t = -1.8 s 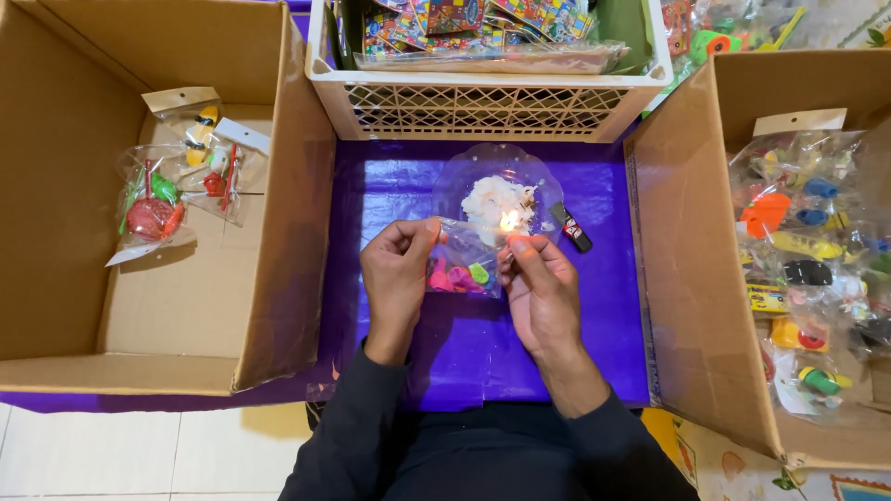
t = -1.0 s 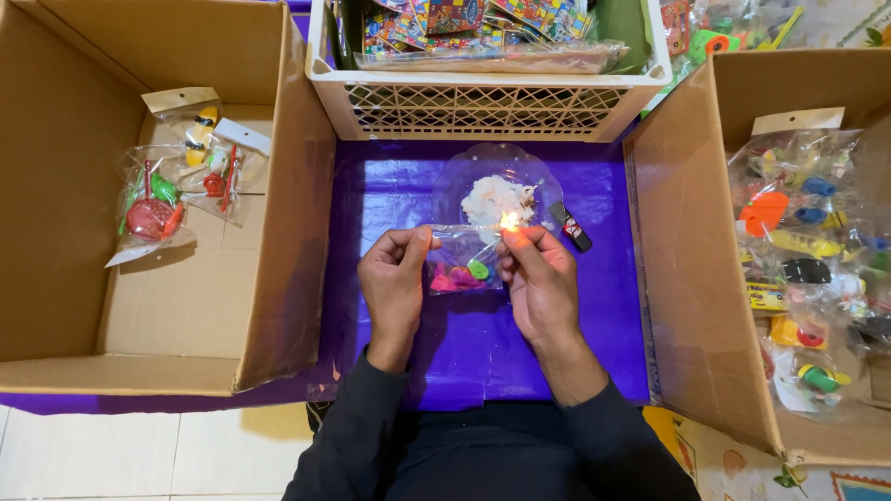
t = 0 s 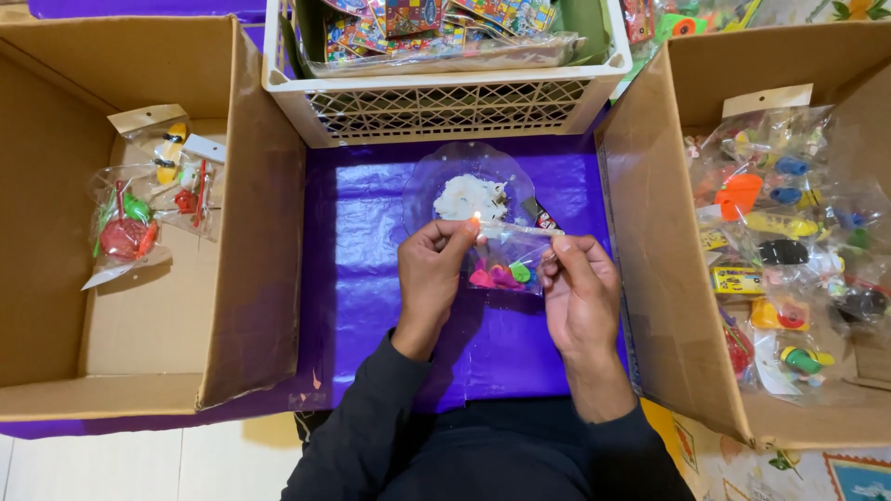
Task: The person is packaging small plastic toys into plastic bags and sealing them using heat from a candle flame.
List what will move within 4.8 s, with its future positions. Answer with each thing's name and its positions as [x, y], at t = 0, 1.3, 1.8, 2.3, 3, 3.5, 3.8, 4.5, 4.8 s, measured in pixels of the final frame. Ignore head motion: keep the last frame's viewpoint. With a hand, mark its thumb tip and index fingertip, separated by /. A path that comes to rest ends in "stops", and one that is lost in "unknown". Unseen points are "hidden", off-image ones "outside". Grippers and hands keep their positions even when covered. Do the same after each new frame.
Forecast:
small clear plastic bag of pink and green toys: [504, 263] [423, 298] [436, 320] [435, 322] [429, 323] [423, 307] [450, 335] stops
left hand: [479, 222]/[479, 226] [403, 262]/[405, 264] [440, 307]/[438, 312] [440, 300]/[436, 298] [435, 295]/[433, 294] [385, 271]/[392, 278] [458, 312]/[454, 305] [461, 347]/[448, 313] [462, 347]/[450, 306]
right hand: [556, 239]/[559, 245] [494, 277]/[474, 302] [442, 310]/[448, 313] [454, 307]/[452, 306] [467, 319]/[470, 323] [513, 312]/[513, 328] [457, 325]/[454, 317] [452, 337]/[451, 316] [453, 347]/[452, 325]

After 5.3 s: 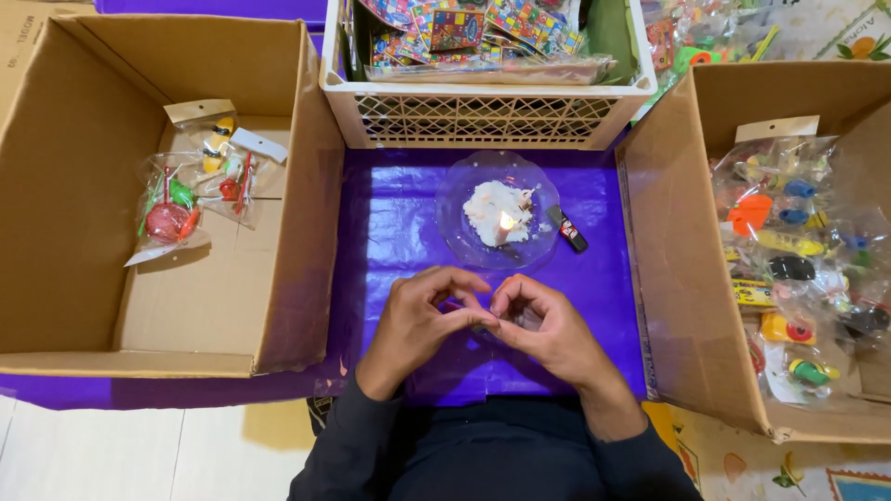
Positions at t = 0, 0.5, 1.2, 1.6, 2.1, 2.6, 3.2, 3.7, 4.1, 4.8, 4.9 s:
small clear plastic bag of pink and green toys: [494, 315] [475, 308] [475, 302] [491, 283] [486, 275] [479, 273] [471, 262] [495, 262] [469, 261] [493, 254] [481, 255]
left hand: [496, 322]/[489, 291] [473, 281]/[471, 281] [467, 266]/[463, 266] [483, 263]/[481, 255] [472, 243]/[469, 255] [467, 240]/[462, 258] [458, 227]/[451, 252] [484, 227]/[477, 251] [456, 225]/[453, 247] [468, 221]/[469, 228] [454, 225]/[456, 232]
right hand: [484, 325]/[496, 315] [479, 327]/[482, 316] [510, 294]/[514, 298] [519, 266]/[517, 267] [525, 252]/[523, 255] [523, 237]/[522, 242] [512, 232]/[512, 239] [542, 232]/[538, 239] [515, 229]/[512, 236] [540, 231]/[536, 237] [530, 231]/[526, 237]

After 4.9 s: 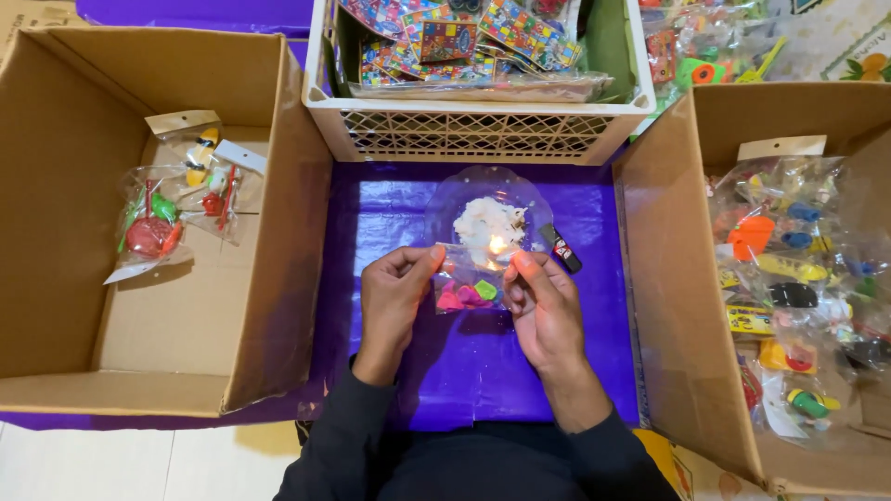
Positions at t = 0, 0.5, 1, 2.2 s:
small clear plastic bag of pink and green toys: [469, 283] [509, 286] [487, 283] [437, 311]
left hand: [441, 252]/[443, 259] [486, 250]/[484, 264] [462, 244]/[464, 263] [431, 288]/[430, 290]
right hand: [520, 257]/[516, 263] [564, 265]/[559, 271] [541, 261]/[535, 269] [467, 304]/[470, 277]

